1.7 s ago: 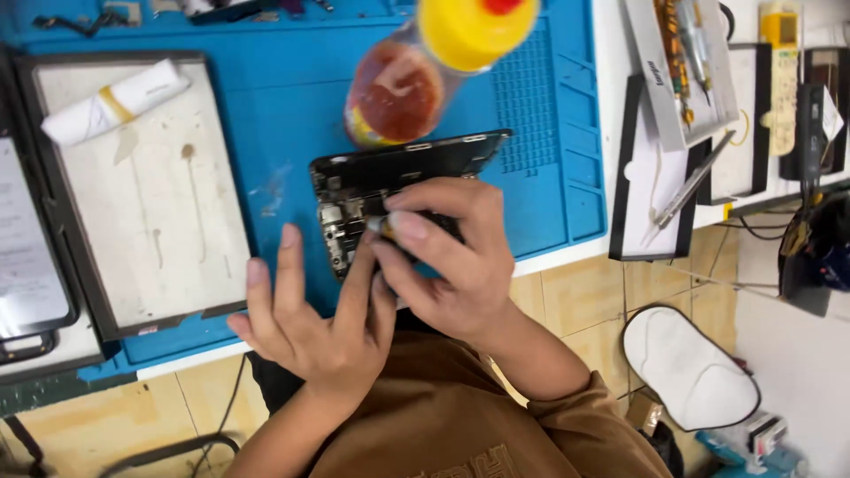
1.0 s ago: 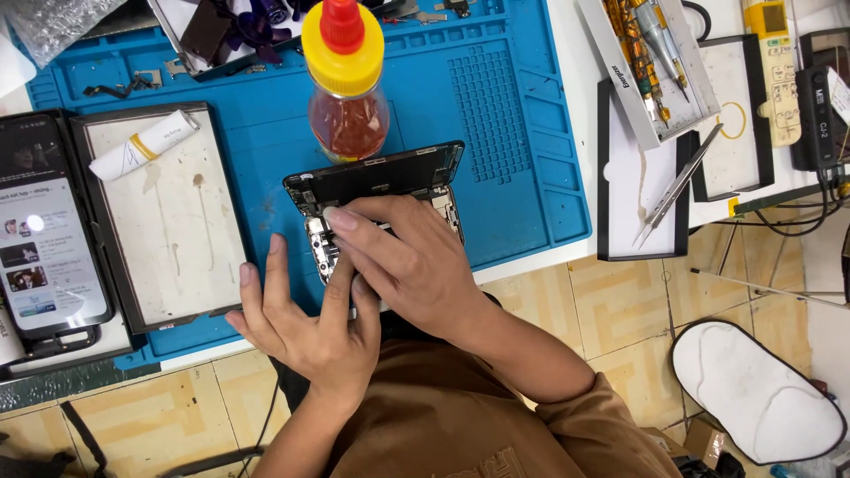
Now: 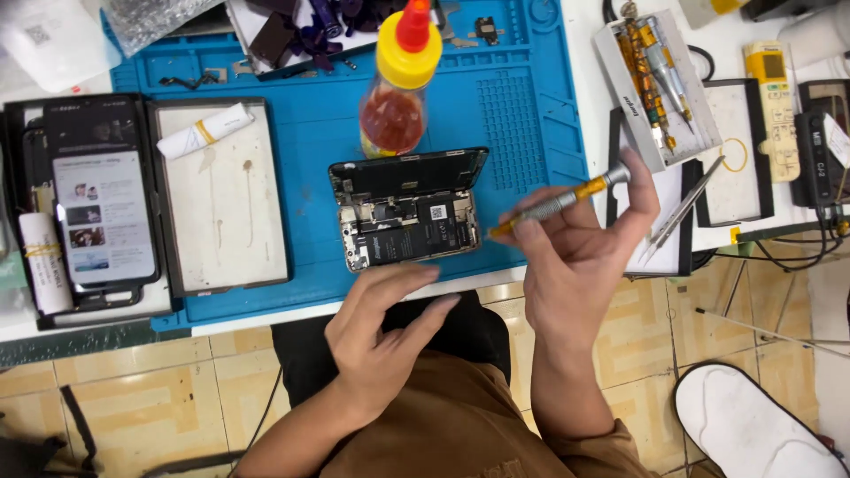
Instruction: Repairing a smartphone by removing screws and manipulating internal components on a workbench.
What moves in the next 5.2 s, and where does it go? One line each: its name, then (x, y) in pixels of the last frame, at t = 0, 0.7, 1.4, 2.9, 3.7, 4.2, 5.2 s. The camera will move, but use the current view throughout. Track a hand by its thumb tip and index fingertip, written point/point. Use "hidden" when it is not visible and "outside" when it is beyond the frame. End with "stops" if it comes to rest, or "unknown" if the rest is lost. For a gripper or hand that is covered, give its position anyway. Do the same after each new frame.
silver and orange precision screwdriver: (560, 202) (536, 255) (544, 263) (403, 213) (391, 212) (372, 217) (372, 223)
left hand: (452, 301)/(428, 277) (461, 313)/(444, 299) (457, 300)/(442, 290) (303, 200)/(298, 184) (297, 203)/(287, 190) (309, 207)/(286, 197) (299, 208)/(287, 203)
right hand: (522, 215)/(620, 155) (499, 274)/(599, 206) (496, 271)/(619, 227) (394, 219)/(425, 192) (388, 222)/(398, 191) (376, 215)/(366, 200) (383, 237)/(370, 211)

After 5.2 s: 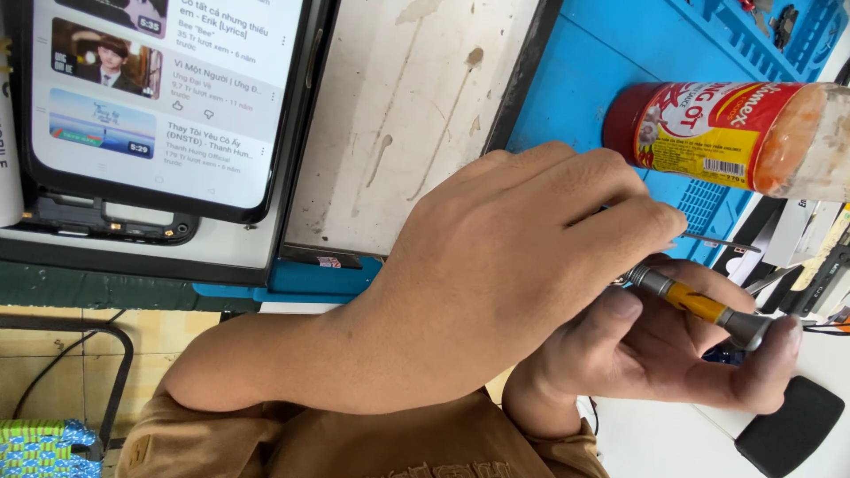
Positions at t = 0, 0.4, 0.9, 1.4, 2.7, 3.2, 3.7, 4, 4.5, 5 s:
silver and orange precision screwdriver: (684, 297) (688, 289) (695, 281) (698, 279) (689, 295) (694, 288) (690, 290) stops
left hand: (639, 250)/(641, 240) (627, 243)/(637, 240) (640, 246)/(637, 237) (643, 231)/(642, 225) (617, 211)/(635, 236) (658, 244)/(639, 237) (634, 233)/(636, 238) stops
right hand: (651, 301)/(778, 327) (648, 287)/(781, 311) (649, 285)/(791, 300) (657, 277)/(793, 299) (644, 300)/(780, 322) (647, 290)/(792, 313) (650, 290)/(793, 318) (648, 295)/(786, 318) (648, 285)/(787, 325) (646, 286)/(787, 323)

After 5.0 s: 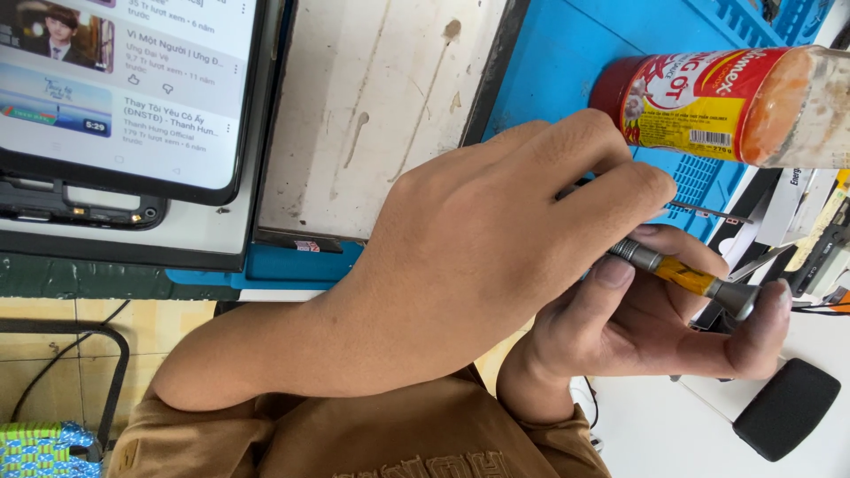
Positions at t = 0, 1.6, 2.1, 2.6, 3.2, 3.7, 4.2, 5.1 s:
left hand: (621, 205)/(619, 212) (558, 447)/(551, 438) unknown
right hand: (633, 265)/(771, 295) outside unknown

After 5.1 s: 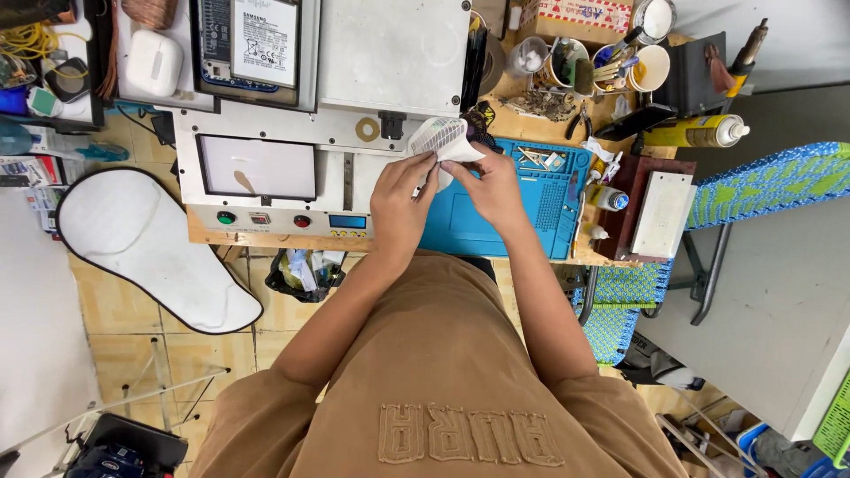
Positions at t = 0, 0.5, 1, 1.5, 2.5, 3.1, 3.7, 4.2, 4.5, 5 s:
white sticker sheet: (442, 142) (440, 144) (446, 145) (424, 210) hidden hidden hidden hidden hidden hidden
tiny white sticker: hidden hidden (437, 163) (409, 300) outside outside outside outside outside outside
left hand: (436, 167)/(435, 158) (432, 165)/(433, 159) (428, 164)/(430, 159) (402, 320)/(394, 307) outside outside outside outside (518, 458)/(517, 467) (518, 427)/(517, 444)
right hand: (448, 163)/(445, 145) (447, 162)/(445, 154) (452, 162)/(450, 150) (424, 305)/(423, 296) outside outside outside outside outside outside

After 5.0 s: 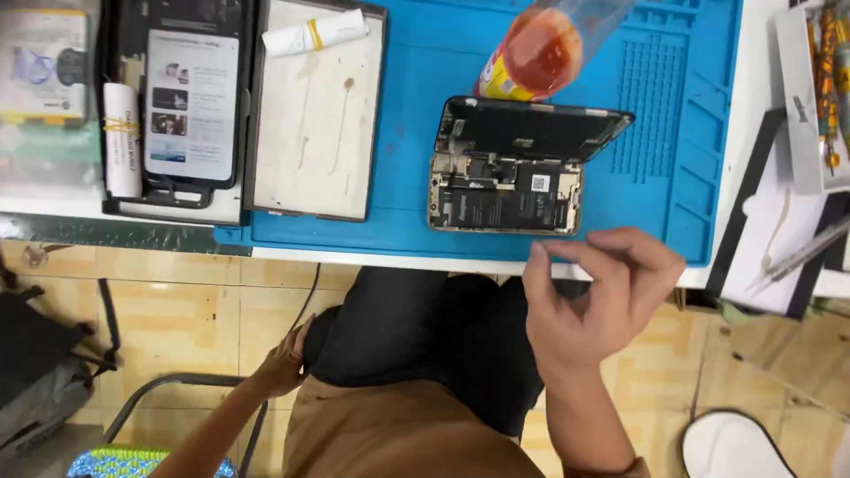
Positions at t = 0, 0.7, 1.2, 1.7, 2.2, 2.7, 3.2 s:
opened black smartphone with raised screen: (515, 166) (515, 166) (515, 166) (515, 166) (515, 166) (515, 166) (530, 189)
tiny white sticker: (537, 240) (493, 195) (484, 194) (479, 191) (487, 193) (495, 195) (495, 195)
left hand: (318, 371)/(311, 316) (314, 378)/(314, 355) (315, 381)/(318, 355) (314, 382)/(315, 359) (315, 380)/(317, 352) (309, 378)/(305, 374) (513, 183)/(501, 123)
right hand: (543, 238)/(553, 247) (484, 175)/(480, 197) (475, 175)/(479, 205) (467, 175)/(475, 204) (469, 199)/(473, 203) (664, 193)/(686, 165) (628, 178)/(625, 154)

